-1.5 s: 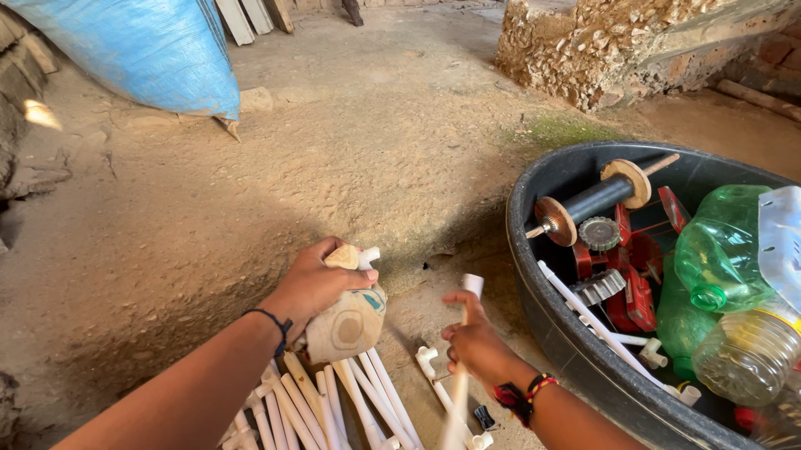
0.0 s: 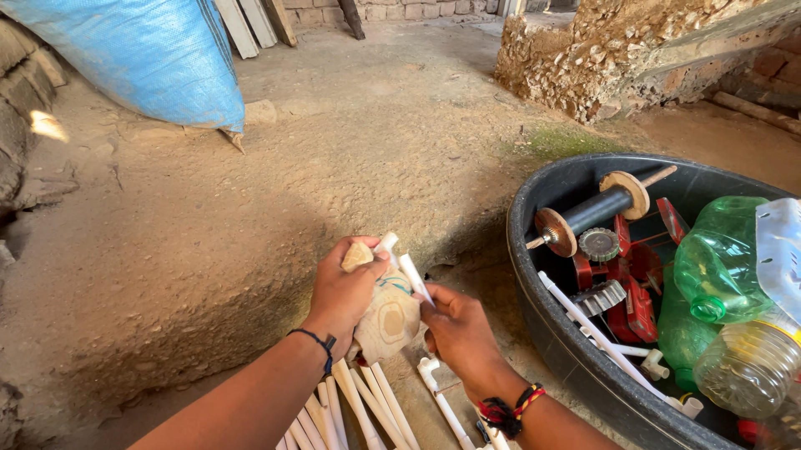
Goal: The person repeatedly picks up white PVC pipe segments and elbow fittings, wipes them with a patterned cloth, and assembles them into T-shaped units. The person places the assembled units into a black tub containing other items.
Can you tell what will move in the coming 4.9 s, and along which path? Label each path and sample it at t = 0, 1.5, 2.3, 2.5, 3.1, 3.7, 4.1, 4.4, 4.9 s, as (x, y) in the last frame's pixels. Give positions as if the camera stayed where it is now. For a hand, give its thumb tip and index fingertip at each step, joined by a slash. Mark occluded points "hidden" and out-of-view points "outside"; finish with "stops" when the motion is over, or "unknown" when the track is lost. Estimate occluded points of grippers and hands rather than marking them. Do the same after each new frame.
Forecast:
patterned beige cloth: (386, 318) (383, 319) (392, 322) (393, 318) (390, 325) (415, 344) (405, 358) (406, 349) (380, 338)
long white PVC pipe: (423, 294) (425, 298) (429, 292) (425, 286) (471, 365) (432, 376) (410, 410) (407, 399) (419, 277)
white PVC tee fitting: (387, 246) (392, 248) (398, 244) (401, 237) (404, 240) (406, 243) (418, 261) (428, 261) (450, 241)
left hand: (386, 258)/(382, 246) (391, 257)/(389, 247) (401, 254)/(404, 237) (398, 251)/(399, 231) (408, 257)/(399, 228) (427, 298)/(420, 293) (424, 316)/(414, 305) (429, 307)/(418, 288) (407, 311)/(400, 282)
right hand: (419, 302)/(406, 296) (423, 306)/(409, 312) (423, 290)/(414, 307) (427, 294)/(421, 311) (428, 294)/(420, 312) (421, 309)/(413, 299) (419, 285)/(408, 284) (424, 279)/(417, 278) (431, 255)/(426, 261)

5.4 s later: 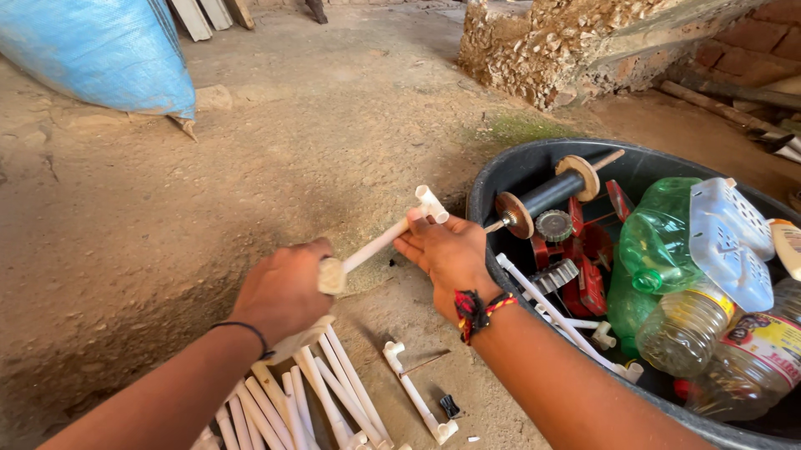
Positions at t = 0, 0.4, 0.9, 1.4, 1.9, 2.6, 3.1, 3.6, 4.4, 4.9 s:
patterned beige cloth: (308, 323) (365, 280) (390, 281) (420, 313) (407, 327) (330, 353) (301, 386) (312, 396) (313, 407) (361, 383)
long white PVC pipe: (364, 254) (402, 226) (449, 193) (652, 263) (572, 312) stops
white PVC tee fitting: (431, 205) (404, 213) (495, 138) (624, 137) (585, 203) (538, 284) stops
white PVC pipe with fittings on both ends: hidden hidden hidden hidden hidden hidden hidden hidden (387, 375) (426, 338)
left hand: (329, 301)/(335, 275) (365, 271)/(369, 236) (395, 246)/(399, 221) (433, 280)/(441, 258) (418, 293)/(425, 277) (353, 326)/(367, 299) (322, 360)/(342, 342) (333, 373)/(354, 361) (335, 391)/(343, 380) (394, 366)/(392, 346)
right hand: (413, 214)/(408, 221) (385, 225)/(385, 235) (482, 153)/(479, 158) (635, 155)/(621, 157) (546, 263)/(552, 249) (411, 343)/(407, 334) (374, 406)/(377, 401) (379, 439)/(371, 426) (406, 404)/(405, 386) (417, 326)/(412, 324)

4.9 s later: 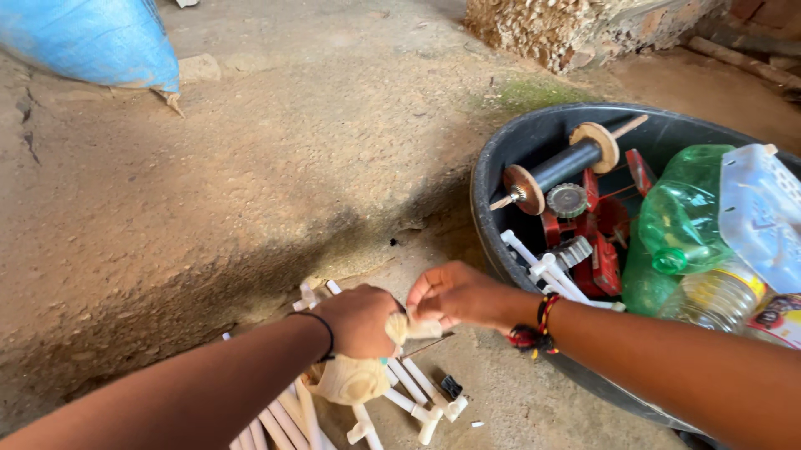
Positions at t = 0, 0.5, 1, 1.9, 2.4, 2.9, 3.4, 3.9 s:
patterned beige cloth: (354, 374) (414, 330) (401, 279) (403, 303) (412, 297) (411, 308) (407, 277) (444, 287)
white PVC pipe with fittings on both ends: (423, 328) (448, 257) (469, 356) (473, 364) (468, 359) (475, 366) (471, 341) (470, 344)
left hand: (389, 356)/(388, 335) (454, 292)/(445, 274) (420, 235)/(396, 227) (421, 252)/(399, 248) (429, 244)/(417, 228) (439, 255)/(420, 243) (416, 217)/(408, 219) (455, 225)/(427, 230)
right hand: (413, 315)/(408, 312) (444, 253)/(435, 253) (443, 303)/(435, 297) (430, 309)/(424, 295) (433, 294)/(418, 307) (438, 322)/(442, 320) (447, 324)/(449, 304) (468, 289)/(456, 273)

